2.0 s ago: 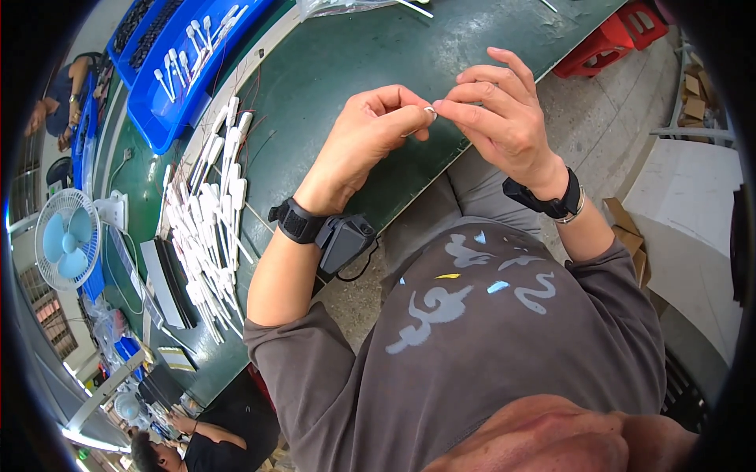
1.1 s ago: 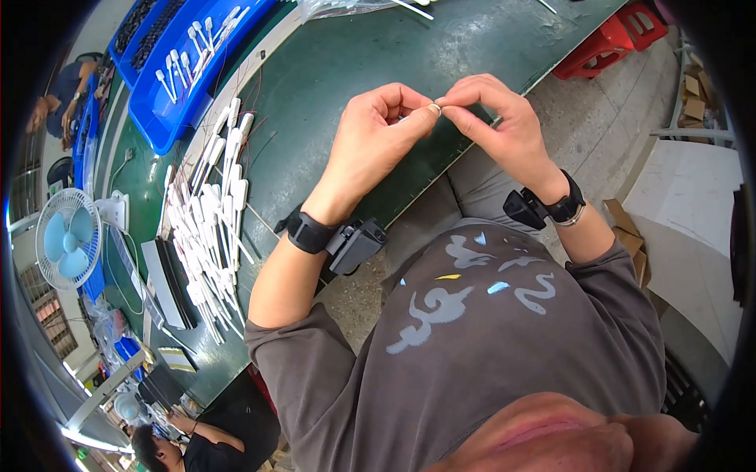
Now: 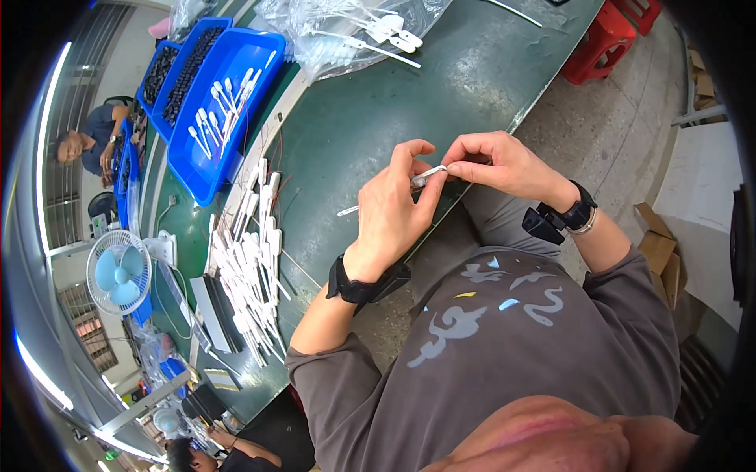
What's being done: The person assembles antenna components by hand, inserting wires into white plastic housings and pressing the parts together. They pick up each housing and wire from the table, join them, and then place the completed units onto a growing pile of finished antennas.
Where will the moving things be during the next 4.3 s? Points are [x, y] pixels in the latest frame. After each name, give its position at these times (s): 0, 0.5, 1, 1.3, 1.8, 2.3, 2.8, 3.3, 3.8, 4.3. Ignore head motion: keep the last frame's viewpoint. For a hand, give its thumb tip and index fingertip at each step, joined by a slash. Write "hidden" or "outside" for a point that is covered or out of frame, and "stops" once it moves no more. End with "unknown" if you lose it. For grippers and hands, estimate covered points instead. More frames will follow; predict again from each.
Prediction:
white antenna housing half with red and black wires: [421, 178] [431, 157] [488, 78] [432, 86] [418, 99] [399, 144] [423, 168] [429, 176] [439, 184] [441, 189]
white antenna housing cover half: [369, 48] [369, 48] [368, 112] [369, 151] [407, 147] [394, 178] [425, 183] [431, 186] [437, 191] [437, 196]
left hand: [438, 176]/[425, 153] [369, 94]/[363, 86] [329, 49]/[326, 46] [364, 146]/[370, 145] [408, 195]/[406, 186] [391, 189]/[388, 168] [413, 188]/[413, 173] [418, 195]/[417, 179] [416, 199]/[419, 179] [414, 207]/[422, 186]
right hand: [454, 171]/[450, 170] [475, 147]/[472, 148] [534, 96]/[523, 100] [488, 100]/[472, 104] [465, 116]/[453, 125] [446, 141]/[441, 151] [444, 173]/[444, 174] [453, 181]/[451, 180] [462, 187]/[455, 187] [463, 195]/[456, 190]

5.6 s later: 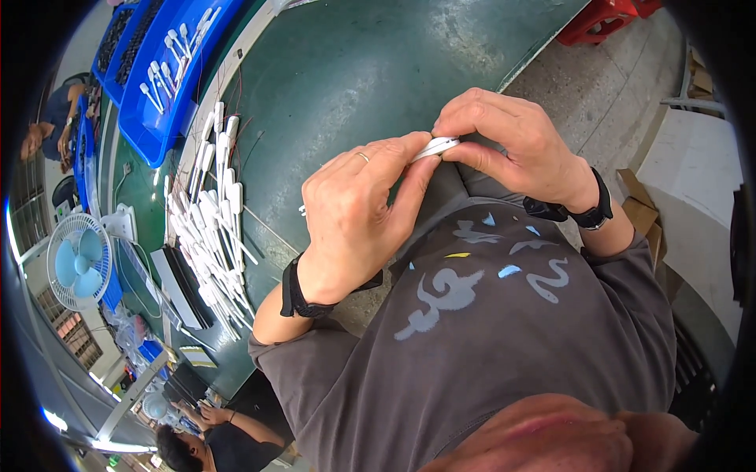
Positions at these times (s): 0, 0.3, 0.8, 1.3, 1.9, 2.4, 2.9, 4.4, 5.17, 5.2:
white antenna housing half with red and black wires: [430, 144] [430, 144] [406, 130] [431, 147] [447, 169] [445, 188] [447, 179] [455, 152] stops
white antenna housing cover half: [433, 150] [434, 150] [411, 134] [436, 149] [450, 169] [447, 188] [451, 179] [457, 155] [455, 153] [453, 151]
left hand: [425, 163]/[422, 145] [421, 164]/[424, 141] [412, 155]/[403, 133] [434, 166]/[418, 148] [407, 167]/[398, 148] [421, 163]/[428, 152] [428, 164]/[433, 155] [452, 166]/[446, 145] [446, 171]/[445, 150] [444, 170]/[443, 150]
right hand: [451, 154]/[451, 136] [453, 156]/[452, 138] [460, 96]/[459, 70] [443, 160]/[422, 129] [448, 175]/[433, 158] [448, 199]/[431, 189] [449, 190]/[433, 174] [470, 164]/[449, 133] [459, 157]/[445, 145] [457, 155]/[442, 143]

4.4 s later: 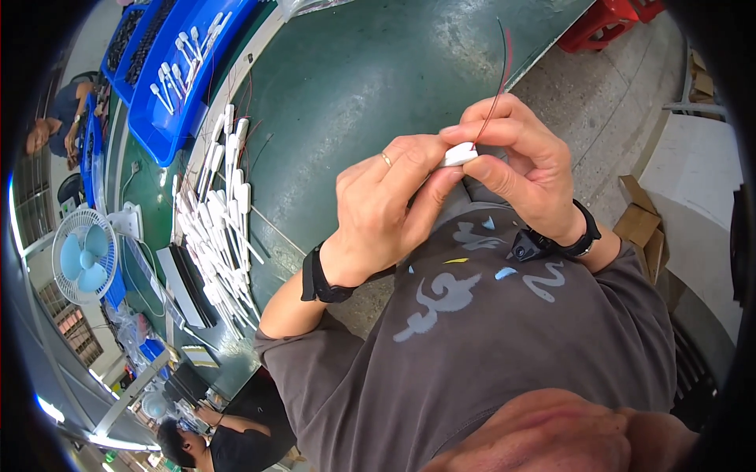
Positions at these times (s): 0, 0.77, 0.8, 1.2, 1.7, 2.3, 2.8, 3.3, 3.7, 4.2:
white antenna housing half with red and black wires: [456, 155] [454, 155] [452, 153] [444, 169] [445, 166] [455, 170] [455, 152] [446, 134] [446, 123] [426, 129]
white antenna housing cover half: [458, 158] [456, 156] [455, 154] [445, 169] [448, 165] [457, 169] [456, 152] [447, 131] [447, 119] [425, 126]
left hand: [453, 169]/[448, 148] [448, 174]/[447, 154] [447, 173]/[446, 154] [423, 136]/[421, 132] [416, 137]/[420, 131] [422, 142]/[424, 141] [413, 114]/[417, 110] [441, 152]/[433, 131] [432, 142]/[428, 130] [400, 135]/[402, 123]
right hand: [470, 166]/[450, 137] [460, 160]/[447, 149] [458, 158]/[444, 147] [443, 174]/[435, 154] [445, 166]/[434, 147] [457, 165]/[437, 154] [456, 134]/[437, 131] [461, 137]/[441, 114] [470, 124]/[454, 91] [451, 134]/[441, 100]

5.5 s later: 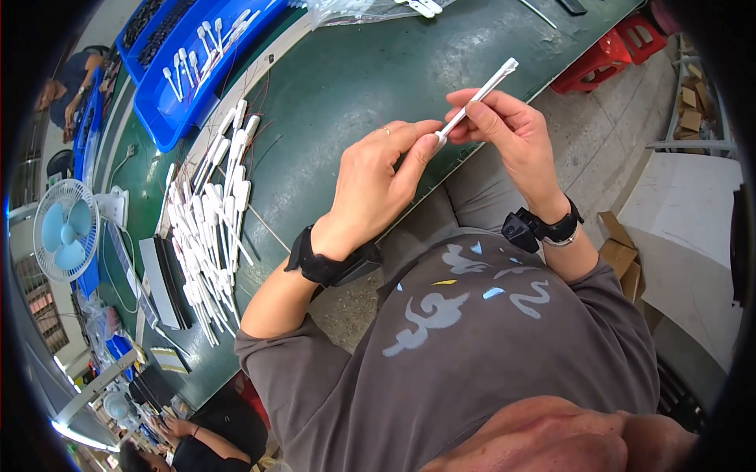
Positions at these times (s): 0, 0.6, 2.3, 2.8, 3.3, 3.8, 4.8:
white antenna housing half with red and black wires: [465, 110] [448, 115] hidden [480, 199] [455, 115] [446, 97] [424, 108]
white antenna housing cover half: [467, 111] [449, 115] hidden [480, 197] [455, 115] [447, 97] [423, 103]
left hand: [430, 145]/[431, 129] [428, 156]/[430, 149] [398, 107]/[411, 108] [438, 157]/[441, 141] [418, 141]/[420, 119] [434, 152]/[445, 135] [361, 92]/[384, 93]
right hand: [475, 105]/[453, 98] [448, 126]/[438, 132] [449, 199]/[440, 191] [496, 211]/[490, 199] [530, 113]/[528, 93] [452, 108]/[434, 109] [450, 121]/[441, 120]

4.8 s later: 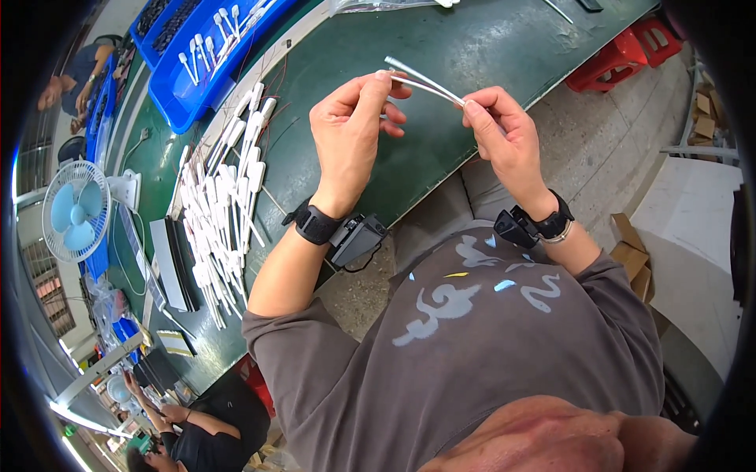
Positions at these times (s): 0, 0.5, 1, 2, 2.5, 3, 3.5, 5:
white antenna housing half with red and black wires: [443, 94] [433, 116] [477, 93] [455, 106] [451, 112] [447, 111] [423, 93] [419, 108]
white antenna housing cover half: [442, 90] [434, 110] [480, 92] [459, 106] [453, 112] [449, 111] [425, 91] [419, 97]
left hand: [380, 75]/[403, 78] [421, 107]/[425, 108] [421, 95]/[416, 87] [452, 143]/[458, 138] [443, 144]/[448, 135] [440, 125]/[438, 118] [401, 76]/[406, 74] [402, 91]/[414, 92]
right hand: [468, 109]/[459, 108] [453, 123]/[446, 123] [478, 79]/[463, 78] [462, 87]/[451, 85] [456, 97]/[449, 95] [451, 105]/[448, 99] [439, 108]/[435, 105] [433, 109]/[432, 107]

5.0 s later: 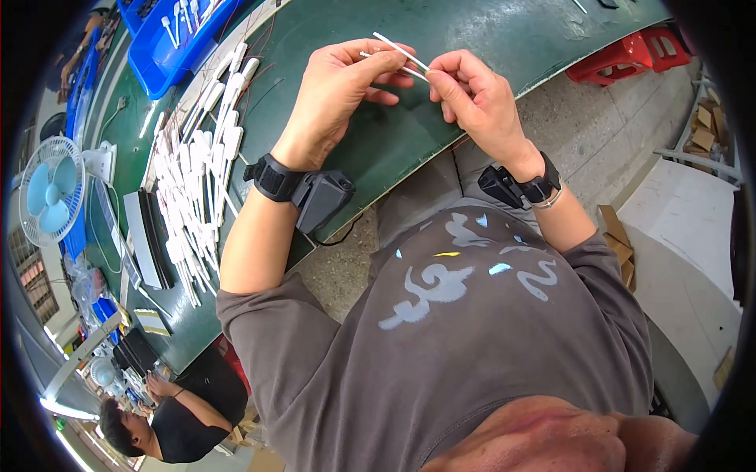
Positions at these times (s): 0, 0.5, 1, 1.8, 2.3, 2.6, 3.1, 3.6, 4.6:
white antenna housing half with red and black wires: [416, 74] [424, 75] [427, 72] [433, 95] [433, 91] [432, 96] [438, 87] [435, 76] [440, 67]
white antenna housing cover half: [417, 63] [424, 71] [427, 69] [431, 89] [430, 86] [429, 91] [438, 82] [435, 69] [441, 63]
left hand: [400, 54]/[411, 57] [373, 37]/[386, 38] [369, 31]/[383, 31] [405, 73]/[409, 76] [392, 60]/[399, 70] [391, 59]/[399, 69] [384, 48]/[382, 55] [373, 21]/[381, 50] [382, 38]/[378, 4]
right hand: [432, 77]/[430, 75] [452, 94]/[436, 75] [463, 98]/[442, 81] [472, 99]/[452, 98] [470, 104]/[455, 91] [463, 113]/[454, 89] [468, 104]/[465, 85] [468, 96]/[459, 77] [475, 99]/[467, 80]

